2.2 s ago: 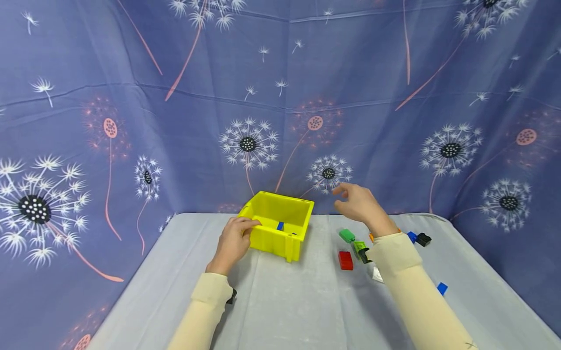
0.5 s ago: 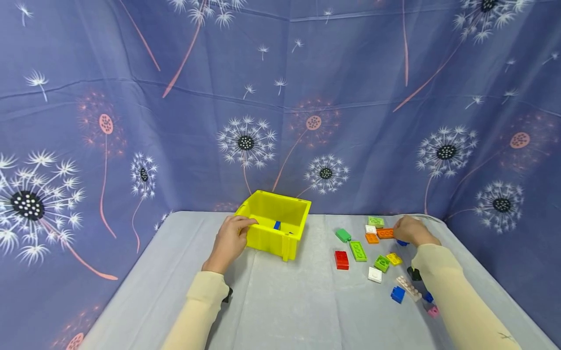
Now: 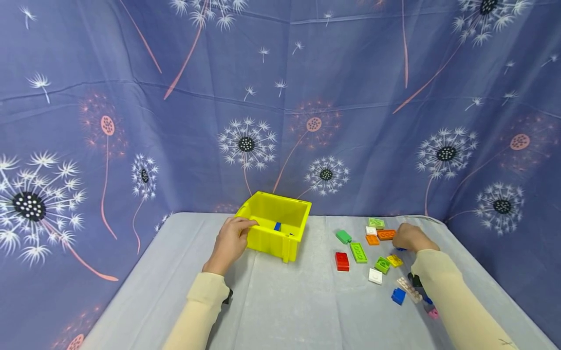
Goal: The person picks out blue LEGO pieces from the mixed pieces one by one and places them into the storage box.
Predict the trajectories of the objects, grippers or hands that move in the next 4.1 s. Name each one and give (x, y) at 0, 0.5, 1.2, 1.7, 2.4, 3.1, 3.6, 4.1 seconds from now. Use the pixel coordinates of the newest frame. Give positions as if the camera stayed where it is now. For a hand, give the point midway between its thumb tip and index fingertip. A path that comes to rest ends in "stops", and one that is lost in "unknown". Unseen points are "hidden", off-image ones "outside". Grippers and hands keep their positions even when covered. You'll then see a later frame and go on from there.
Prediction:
blue LEGO brick: hidden hidden (379, 211) (360, 200) (334, 194) (316, 192) (301, 198) (290, 203)

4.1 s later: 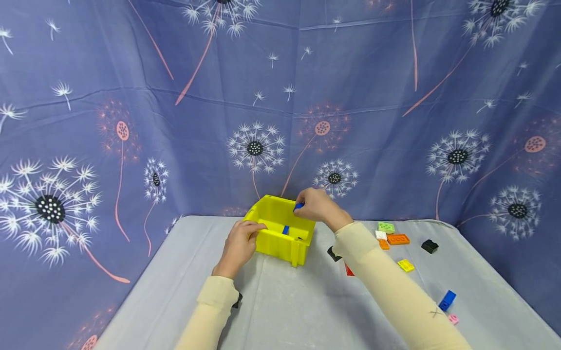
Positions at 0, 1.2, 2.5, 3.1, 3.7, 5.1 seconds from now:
blue LEGO brick: (299, 206) (291, 219) (292, 232) stops
right hand: (301, 213) (297, 230) (294, 229) (314, 220) (349, 235) (435, 280)

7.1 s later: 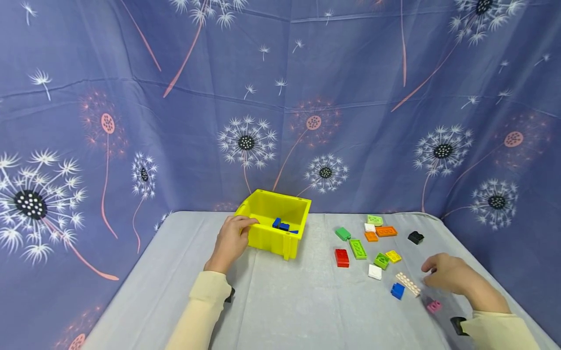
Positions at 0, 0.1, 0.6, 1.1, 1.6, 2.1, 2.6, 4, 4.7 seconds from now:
long blue LEGO brick: hidden (433, 268) (420, 244) (399, 223) (377, 210) (355, 199) (332, 191) (291, 194) (284, 201)

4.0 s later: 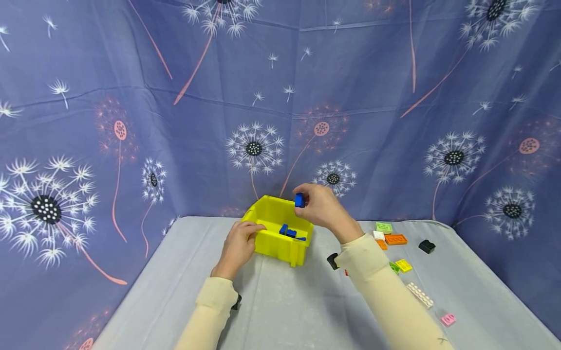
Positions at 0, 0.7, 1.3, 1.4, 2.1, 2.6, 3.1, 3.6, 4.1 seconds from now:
long blue LEGO brick: (300, 200) (292, 207) (289, 214) (289, 215) (287, 222) hidden hidden hidden hidden
right hand: (298, 202) (293, 210) (291, 218) (290, 219) (289, 223) (288, 225) (291, 223) (297, 217) (312, 215)

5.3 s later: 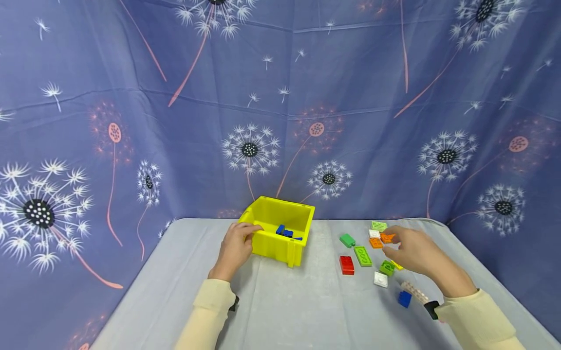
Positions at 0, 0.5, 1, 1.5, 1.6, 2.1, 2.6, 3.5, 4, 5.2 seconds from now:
square blue LEGO brick: (404, 298) (404, 298) (404, 298) (401, 297) (401, 297) (401, 297) (404, 297) (395, 258) (367, 231) (304, 206)
right hand: (391, 244) (400, 280) (400, 298) (405, 303) (406, 304) (406, 305) (409, 303) (396, 262) (368, 234) (304, 207)

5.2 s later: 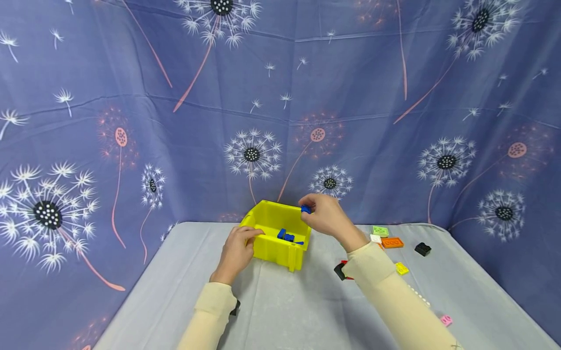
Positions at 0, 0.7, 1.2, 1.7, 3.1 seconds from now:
square blue LEGO brick: (306, 209) (290, 206) hidden hidden hidden
right hand: (305, 211) (292, 209) (286, 212) (292, 219) (290, 218)

